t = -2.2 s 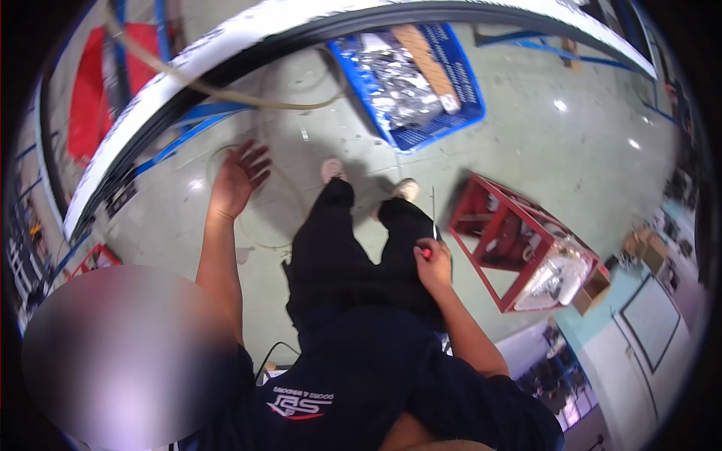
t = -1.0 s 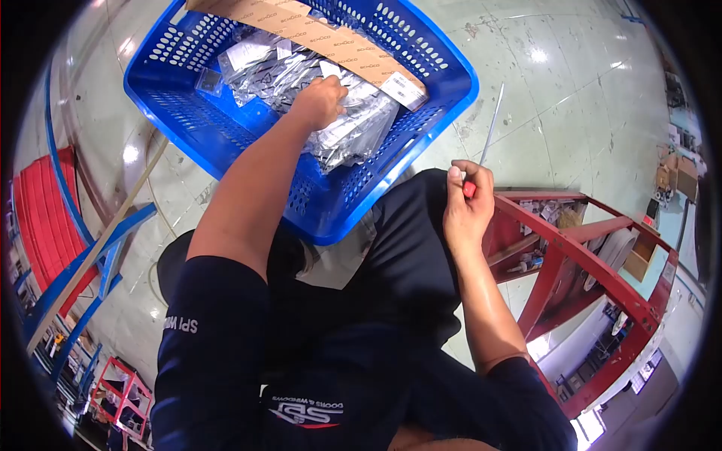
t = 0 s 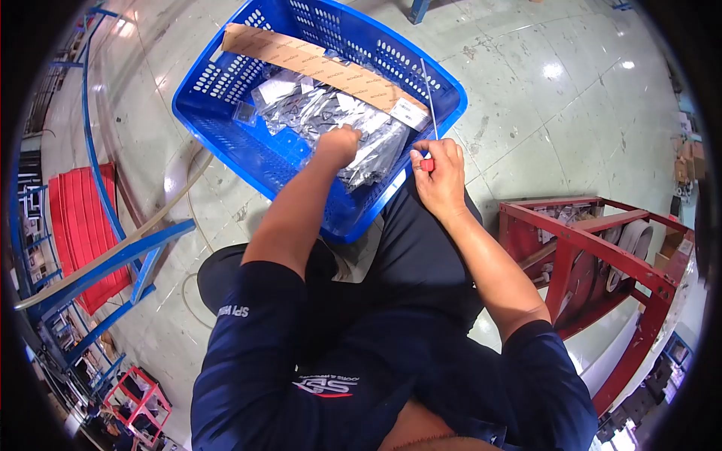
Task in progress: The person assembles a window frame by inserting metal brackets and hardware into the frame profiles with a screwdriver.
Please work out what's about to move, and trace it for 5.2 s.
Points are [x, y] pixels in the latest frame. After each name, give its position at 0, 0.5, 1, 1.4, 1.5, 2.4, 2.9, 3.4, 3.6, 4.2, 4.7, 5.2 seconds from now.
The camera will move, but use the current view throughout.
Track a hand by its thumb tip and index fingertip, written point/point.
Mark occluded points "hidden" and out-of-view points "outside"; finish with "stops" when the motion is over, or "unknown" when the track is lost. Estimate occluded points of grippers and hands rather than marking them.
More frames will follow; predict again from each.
red-handled screwdriver: [435, 140] [418, 139] [433, 111] [454, 139] [453, 140] [446, 133] [441, 132] [439, 131] [436, 159] [437, 154] [436, 133] [434, 133]
long brown cardboard strip: [327, 68] [327, 68] [327, 68] [327, 68] [327, 68] [327, 68] [327, 68] [327, 68] [322, 72] [327, 102] [313, 106] [335, 61]
clear plastic bag of metal parts: [378, 152] [378, 152] [378, 152] [382, 141] [380, 144] [368, 165] stops
left hand: [358, 150]/[353, 141] [321, 105]/[318, 108] [335, 125]/[331, 112] [375, 156]/[380, 148] [371, 143]/[372, 140] [344, 143]/[346, 133] [337, 126]/[336, 120] [348, 159]/[343, 160] [328, 108]/[326, 100] [304, 99]/[307, 87] [307, 109]/[312, 104] [358, 53]/[367, 42]
right hand: [413, 155]/[419, 147] [401, 158]/[406, 148] [413, 128]/[418, 117] [432, 151]/[436, 142] [432, 152]/[436, 142] [427, 147]/[430, 140] [423, 145]/[427, 138] [421, 147]/[424, 141] [434, 149]/[437, 149] [432, 152]/[437, 143] [424, 147]/[426, 138] [424, 147]/[425, 138]

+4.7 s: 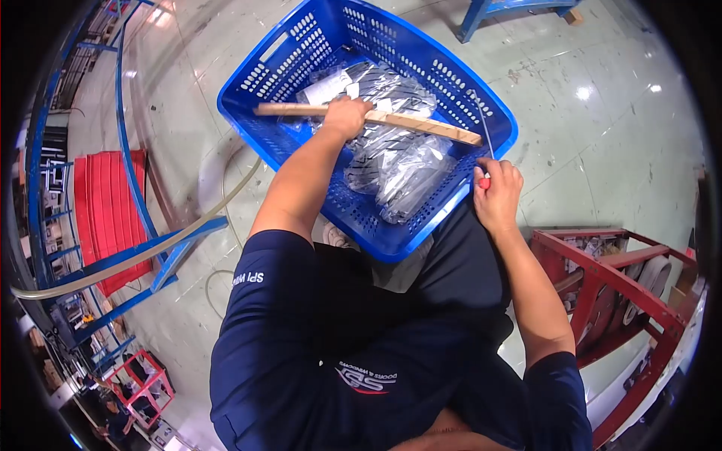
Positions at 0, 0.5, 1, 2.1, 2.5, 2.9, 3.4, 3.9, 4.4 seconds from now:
red-handled screwdriver: [491, 158] [488, 157] [484, 157] [485, 159] [485, 160] [477, 166] [468, 174] [491, 162] [492, 160]
long brown cardboard strip: [370, 115] [396, 73] [417, 92] stops
left hand: [360, 116]/[365, 112] [418, 67]/[427, 58] [383, 130]/[361, 111] [376, 162]/[361, 150] [365, 124]/[354, 125] [379, 140]/[370, 138] [354, 124]/[359, 99] [407, 155]/[395, 145] [381, 151]/[372, 147]
right hand: [477, 171]/[481, 161] [478, 170]/[479, 161] [471, 167]/[474, 158] [469, 169]/[473, 163] [470, 170]/[473, 163] [455, 173]/[456, 168] [468, 176]/[476, 172] [474, 171]/[480, 165] [475, 169]/[479, 165]

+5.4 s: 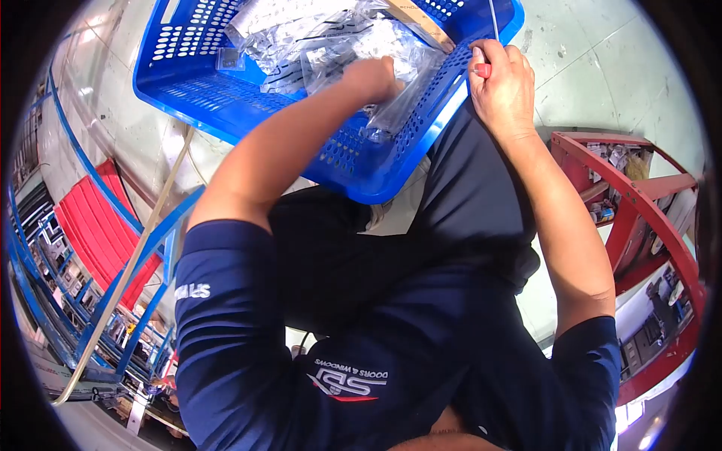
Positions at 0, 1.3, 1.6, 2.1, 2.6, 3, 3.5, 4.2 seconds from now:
red-handled screwdriver: [495, 42] [497, 41] [497, 44] [493, 42] [499, 37] [492, 53] [533, 53] [471, 23]
hardware piece wrapped in printed film: hidden hidden [390, 90] [397, 74] [279, 36] outside [461, 11] [351, 10]
clear plastic bag of metal parts: [404, 88] [439, 23] [439, 23] [439, 23] [439, 23] hidden hidden hidden
left hand: [398, 82]/[382, 73] [409, 80]/[417, 82] [374, 82]/[379, 71] [396, 79]/[384, 66] outside outside [448, 48]/outside [335, 12]/outside
right hand: [471, 54]/[477, 48] [475, 54]/[477, 47] [475, 54]/[478, 48] [471, 56]/[477, 50] [477, 56]/[484, 48] [430, 58]/[436, 10] [461, 50]/[445, 12] [395, 86]/[416, 37]

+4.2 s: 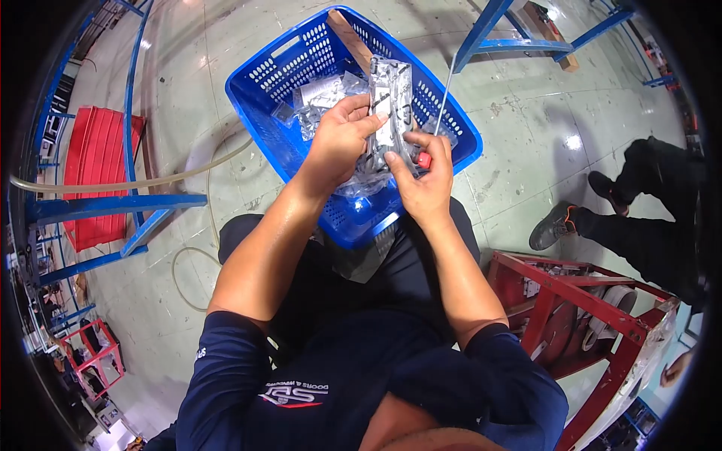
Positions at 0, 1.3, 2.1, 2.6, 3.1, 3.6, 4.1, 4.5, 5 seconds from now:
red-handled screwdriver: [434, 135] [406, 168] [398, 197] [352, 349] [233, 416] outside [246, 441] [210, 424] [235, 394]
hardware piece wrapped in printed film: [390, 115] [366, 150] [387, 162] [328, 307] [216, 389] [279, 441] [234, 421] [199, 395] [224, 366]
left hand: [385, 113]/[384, 96] [263, 146]/[225, 88] unknown
right hand: [392, 155]/[410, 137] [375, 169]/[378, 152] [370, 187]/[381, 180] [328, 340]/[338, 334] [230, 416]/[231, 416] outside [235, 438]/[244, 438] [204, 412]/[208, 414] [228, 391]/[234, 387]

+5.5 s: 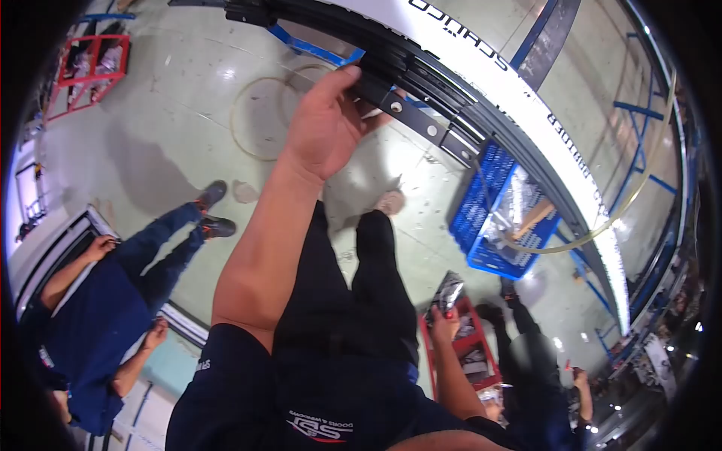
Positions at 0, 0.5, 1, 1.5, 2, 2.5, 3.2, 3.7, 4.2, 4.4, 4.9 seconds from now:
red-handled screwdriver: [449, 312] [449, 332] [417, 339] [403, 337] [390, 341] [542, 410] outside outside [485, 450] outside outside
hardware piece wrapped in printed film: [447, 293] [442, 311] [412, 313] [399, 311] [399, 295] [475, 437] outside outside outside outside outside
black metal hinge bracket: [412, 116] [419, 107] [424, 107] [422, 101] [428, 113] stops
left hand: [354, 73]/[380, 66] [423, 88]/[420, 74] [432, 100]/[423, 83] [429, 109]/[435, 96] [378, 324]/[398, 295] outside/[505, 414] outside/[476, 434] outside outside/[436, 449] outside outside/[464, 442]
right hand: [433, 306]/[439, 302] [431, 325]/[443, 321] [395, 331]/[412, 330] [382, 328]/[400, 324] [363, 321]/[376, 309] [534, 414]/[561, 384] outside outside outside/[444, 446] outside outside

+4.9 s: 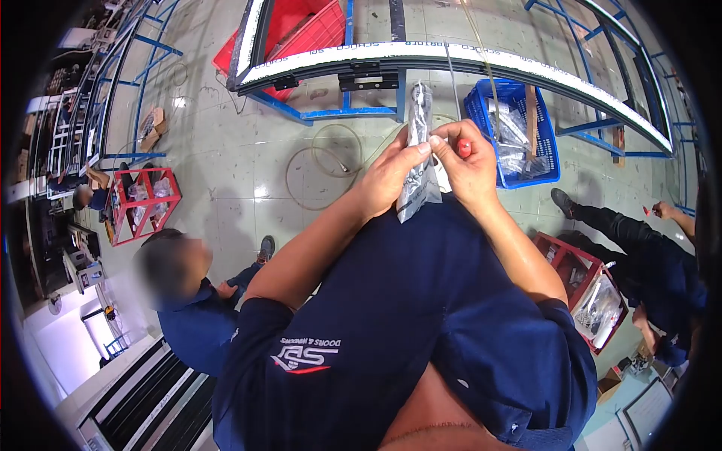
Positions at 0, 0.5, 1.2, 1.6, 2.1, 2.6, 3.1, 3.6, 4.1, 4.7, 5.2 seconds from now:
red-handled screwdriver: [459, 121] [465, 123] [464, 126] [484, 105] [475, 101] [463, 95] [468, 97] [493, 51] [490, 70] [429, 79] [425, 87]
hardware piece wrapped in printed film: [419, 152] [401, 144] [408, 135] [425, 121] [427, 118] [411, 122] [399, 120] [462, 163] [385, 138] stops
strip of clear tape: hidden hidden hidden hidden hidden hidden [435, 95] [462, 58] [468, 102] hidden hidden
left hand: [423, 144]/[436, 124] [373, 116]/[423, 122] [419, 148]/[419, 113] [442, 151]/[403, 77] [436, 143]/[403, 70] [435, 143]/[394, 82] [397, 121]/[408, 86] [440, 177]/[465, 115] [359, 116]/[394, 97] [371, 101]/[421, 101] [386, 116]/[409, 114]
right hand: [428, 141]/[431, 134] [437, 143]/[443, 123] [439, 152]/[452, 150] [445, 130]/[455, 115] [447, 118]/[456, 117] [442, 112]/[449, 117] [451, 103]/[456, 118] [476, 47]/[478, 55] [482, 88]/[471, 87] [411, 111]/[409, 77] [402, 124]/[404, 97]

